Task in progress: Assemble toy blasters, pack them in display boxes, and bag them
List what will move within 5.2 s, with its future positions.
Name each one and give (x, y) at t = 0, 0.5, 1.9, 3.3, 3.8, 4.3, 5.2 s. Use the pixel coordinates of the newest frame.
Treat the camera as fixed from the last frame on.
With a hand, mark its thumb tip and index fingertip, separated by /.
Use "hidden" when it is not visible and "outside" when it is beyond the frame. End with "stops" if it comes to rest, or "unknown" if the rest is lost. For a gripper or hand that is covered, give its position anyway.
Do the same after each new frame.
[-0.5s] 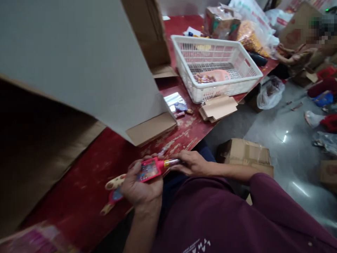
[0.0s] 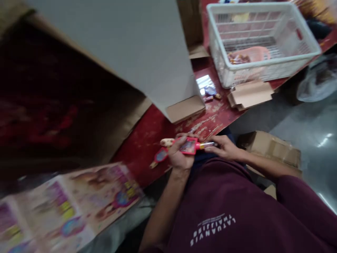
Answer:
red toy blaster: (188, 146) (187, 148) (186, 146) (190, 120) stops
candy tube with yellow cap: (206, 145) (202, 147) (196, 149) (201, 115) stops
candy tube with yellow cap: hidden hidden (222, 160) (223, 127) (216, 125) (195, 128) (192, 137)
left hand: (184, 138)/(183, 138) (180, 140)/(179, 141) (176, 140)/(175, 139) unknown
right hand: (204, 150)/(203, 147) (200, 150)/(200, 148) (197, 145)/(197, 154) (218, 119)/(219, 116) (212, 119)/(209, 119) (187, 135)/(187, 126) (185, 147)/(179, 138)

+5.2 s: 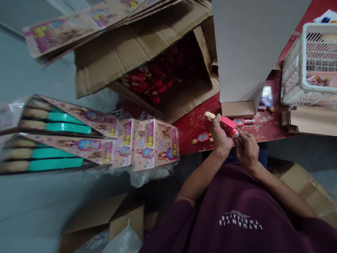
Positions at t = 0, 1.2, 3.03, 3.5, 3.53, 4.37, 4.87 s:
red toy blaster: hidden (226, 125) (210, 116) stops
red toy blaster: hidden hidden hidden hidden hidden (226, 125) (226, 132)
candy tube with yellow cap: (238, 136) (234, 136) (208, 129) stops
candy tube with yellow cap: hidden hidden (267, 109) (262, 114) (262, 114) (243, 137) (239, 140)
right hand: (236, 141)/(237, 132) (232, 138)/(234, 134) (261, 111)/(265, 109) (267, 114)/(266, 114) (266, 114)/(265, 114) (240, 141)/(242, 132) (238, 145)/(238, 136)

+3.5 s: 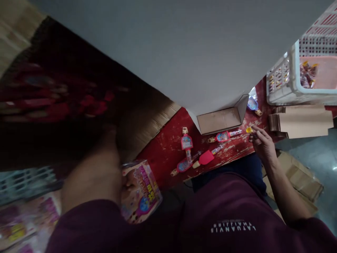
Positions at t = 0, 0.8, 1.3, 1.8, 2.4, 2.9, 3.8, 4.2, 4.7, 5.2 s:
red toy blaster: hidden (209, 192) (210, 197) (208, 186) (207, 186) (208, 196) (213, 189) (209, 198) (199, 206) (230, 154)
candy tube with yellow cap: (251, 131) (235, 198) (231, 209) (226, 191) (225, 195) (225, 200) (229, 188) (227, 210) (220, 214) hidden
right hand: (257, 132)/(254, 128) (233, 202)/(234, 195) (230, 206)/(229, 215) (226, 193)/(222, 191) (225, 197)/(221, 194) (224, 198)/(223, 201) (226, 196)/(228, 182) (228, 214)/(227, 209) (224, 212)/(223, 190) (226, 159)/(227, 144)

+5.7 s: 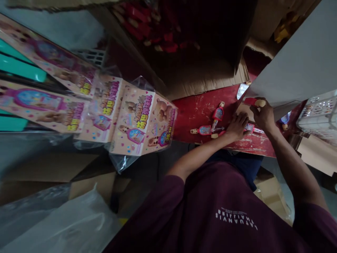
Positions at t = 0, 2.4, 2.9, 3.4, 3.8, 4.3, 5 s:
red toy blaster: (220, 135) (220, 135) (220, 135) (236, 140) (258, 136) (248, 120) (244, 114)
red toy blaster: (249, 127) (256, 109) (247, 106) stops
left hand: (250, 131)/(248, 118) (253, 136)/(255, 125) (252, 148)/(257, 140) (234, 160)/(236, 155) (243, 139)/(246, 134) (237, 115)/(239, 107) (231, 114)/(233, 106)

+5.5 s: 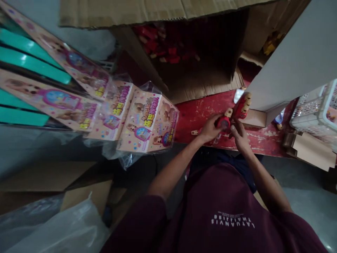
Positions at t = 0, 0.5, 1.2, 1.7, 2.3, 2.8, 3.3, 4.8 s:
red toy blaster: (197, 132) (197, 132) (197, 132) (197, 132) (197, 132) (203, 132) (264, 129) (247, 118)
red toy blaster: (225, 122) (272, 113) (264, 105) (265, 107) (263, 107) (246, 110) stops
left hand: (226, 125)/(226, 114) (252, 138)/(255, 126) (250, 137)/(253, 123) stops
right hand: (230, 127)/(229, 123) (271, 117)/(276, 112) (263, 107)/(267, 107) (262, 107)/(266, 106) (258, 108)/(267, 108) (207, 134)/(208, 126) (256, 131)/(266, 122) (327, 117)/(326, 117)

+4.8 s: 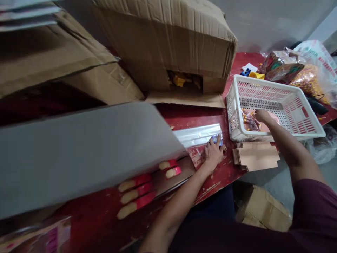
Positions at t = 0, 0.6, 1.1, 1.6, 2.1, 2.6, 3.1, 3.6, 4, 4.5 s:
purple toy blaster: (217, 141) (217, 140) (226, 172) outside outside outside outside outside (182, 232) (192, 203)
candy tube with yellow cap: hidden hidden (260, 121) (231, 228) outside outside outside (208, 242) (206, 224) hidden
left hand: (223, 147)/(218, 137) (217, 148)/(216, 137) (231, 174)/(229, 165) (223, 252)/(217, 225) outside outside outside/(194, 252) (193, 251)/(187, 228) (185, 227)/(168, 205) (186, 208)/(181, 189)

